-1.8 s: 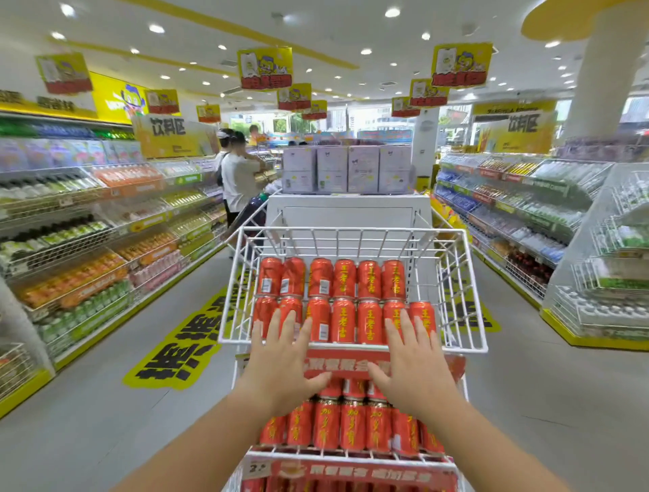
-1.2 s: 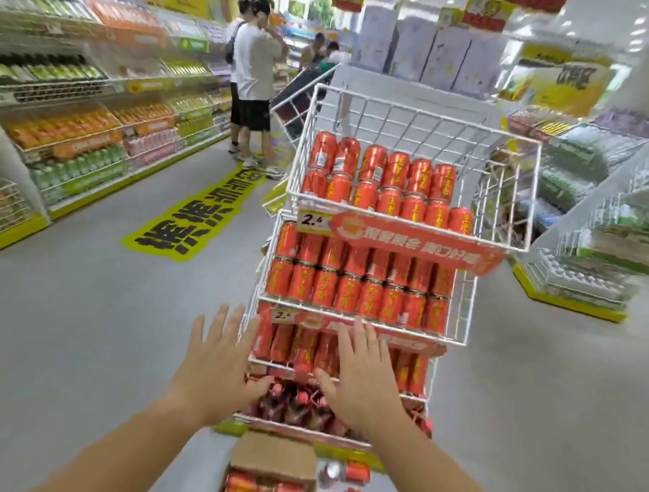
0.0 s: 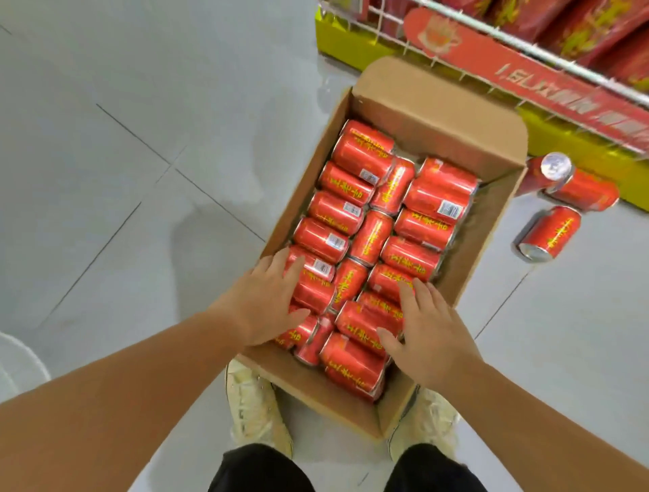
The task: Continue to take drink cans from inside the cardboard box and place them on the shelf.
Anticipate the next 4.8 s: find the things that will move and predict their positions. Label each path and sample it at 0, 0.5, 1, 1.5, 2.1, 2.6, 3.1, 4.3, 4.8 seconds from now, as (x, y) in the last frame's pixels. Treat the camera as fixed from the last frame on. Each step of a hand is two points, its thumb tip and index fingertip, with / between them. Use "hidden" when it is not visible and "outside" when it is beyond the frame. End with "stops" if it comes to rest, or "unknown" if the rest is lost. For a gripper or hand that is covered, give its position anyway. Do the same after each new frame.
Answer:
red drink can: (312, 291) (315, 294) (333, 284) (340, 272) hidden hidden hidden hidden hidden
red drink can: (365, 327) (361, 322) (387, 295) (443, 278) hidden hidden hidden hidden hidden
left hand: (315, 306)/(304, 250) (329, 277)/(279, 263) (345, 296)/(331, 245) (363, 290)/(342, 253) unknown
right hand: (374, 321)/(401, 272) (352, 337)/(371, 304) (374, 295)/(394, 285) (433, 274)/(436, 263) unknown

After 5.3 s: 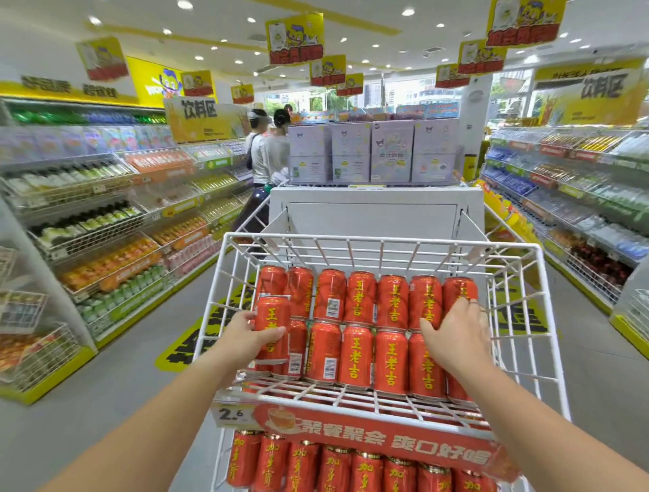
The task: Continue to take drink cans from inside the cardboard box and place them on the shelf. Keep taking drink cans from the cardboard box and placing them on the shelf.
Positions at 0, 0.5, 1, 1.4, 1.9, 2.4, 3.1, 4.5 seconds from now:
red drink can: (272, 330) (262, 344) (262, 343) (255, 352) stops
left hand: (288, 331)/(263, 319) (280, 349)/(265, 346) (276, 350)/(260, 340) (279, 385)/(257, 324) outside/(119, 471) outside outside outside
right hand: (424, 317)/(465, 300) (360, 322)/(395, 287) (346, 339)/(375, 302) (317, 363)/(344, 316) outside/(220, 435) outside outside outside

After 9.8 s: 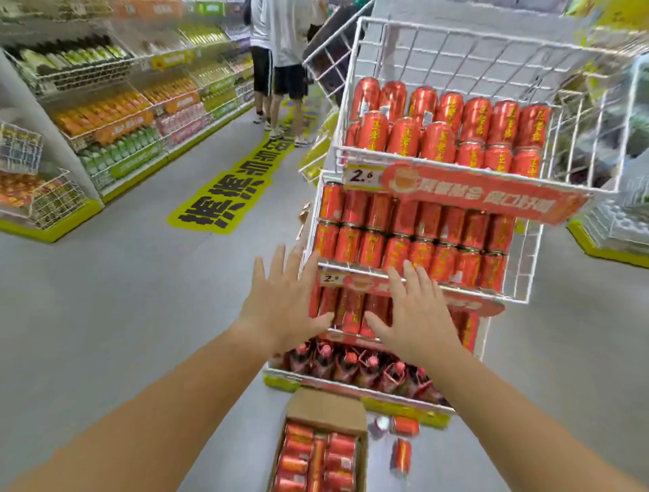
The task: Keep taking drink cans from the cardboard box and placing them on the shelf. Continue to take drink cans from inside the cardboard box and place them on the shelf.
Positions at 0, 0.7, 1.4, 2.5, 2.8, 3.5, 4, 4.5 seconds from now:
red drink can: (298, 445) (298, 445) (298, 445) (303, 449) (311, 443) (308, 349) (372, 178) (465, 70)
red drink can: (340, 462) (340, 462) (340, 462) (337, 449) (336, 437) (373, 350) (512, 173) (581, 71)
left hand: (335, 309)/(312, 248) (302, 479)/(275, 442) outside/(291, 467) (311, 442)/(294, 446) (318, 442)/(303, 435) (316, 353)/(308, 329) (390, 185)/(375, 144) (491, 73)/(451, 53)
right hand: (366, 311)/(392, 270) (330, 461)/(339, 424) (330, 486)/(335, 453) (336, 453)/(335, 447) (335, 440)/(328, 436) (368, 355)/(361, 340) (497, 161)/(474, 166) (563, 75)/(572, 78)

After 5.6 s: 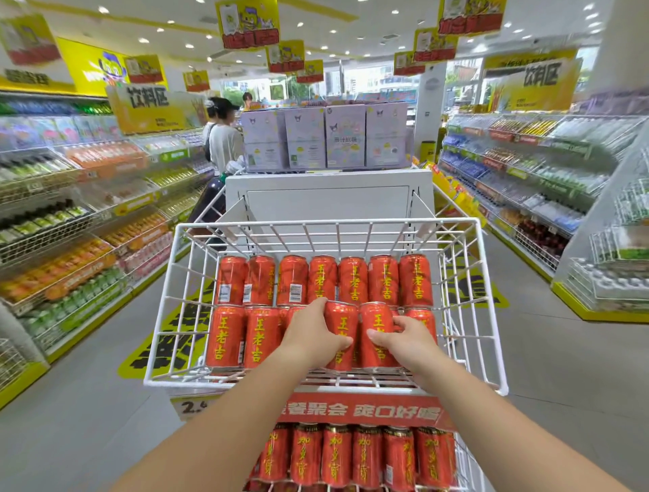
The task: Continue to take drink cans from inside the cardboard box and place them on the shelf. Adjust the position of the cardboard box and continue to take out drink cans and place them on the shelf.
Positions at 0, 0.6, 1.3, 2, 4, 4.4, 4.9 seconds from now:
red drink can: (378, 335) (376, 338) (372, 338) (336, 398) hidden hidden hidden
left hand: (352, 338)/(321, 294) (353, 332)/(323, 312) (343, 339)/(316, 292) outside/(188, 458) outside outside outside
right hand: (365, 333)/(373, 325) (358, 334)/(374, 322) (359, 334)/(386, 314) outside/(326, 442) outside outside outside

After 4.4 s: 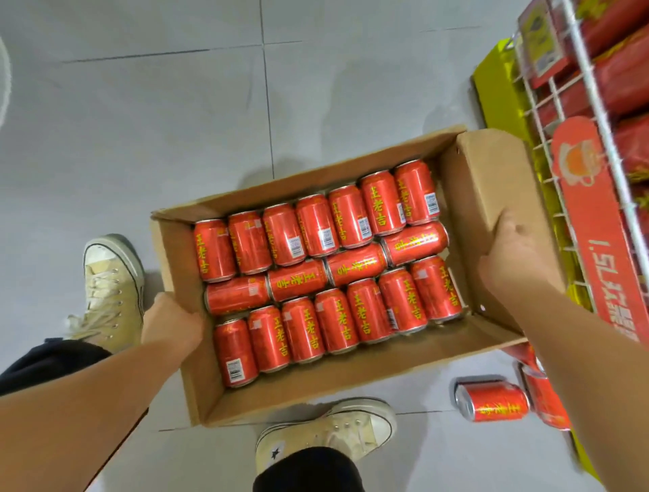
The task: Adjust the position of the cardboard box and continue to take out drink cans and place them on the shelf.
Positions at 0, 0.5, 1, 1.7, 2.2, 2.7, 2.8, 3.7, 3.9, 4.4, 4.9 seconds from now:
open cardboard box: (350, 276) (330, 284) (337, 294) (377, 308) (400, 323) stops
red drink can: (303, 330) (303, 330) (303, 330) (303, 330) (303, 330) (310, 263) (310, 264) (355, 295) (445, 321) hidden hidden
red drink can: (438, 289) (438, 289) (438, 289) (438, 289) (438, 289) (388, 401) (387, 403) (466, 478) outside hidden hidden
left hand: (197, 314)/(185, 313) (193, 268)/(184, 258) (236, 181)/(238, 174) (317, 145)/(322, 134) (316, 272)/(328, 221) (305, 277)/(311, 252) (304, 279)/(311, 249) (349, 308)/(369, 258) (425, 334)/(446, 265) unknown
right hand: (497, 259)/(516, 208) (479, 320)/(483, 309) (429, 410)/(443, 399) (402, 442)/(416, 441) (363, 385)/(397, 389) (350, 378)/(364, 390) (348, 377)/(365, 387) (376, 375)/(413, 394) (435, 407)/(488, 431) unknown

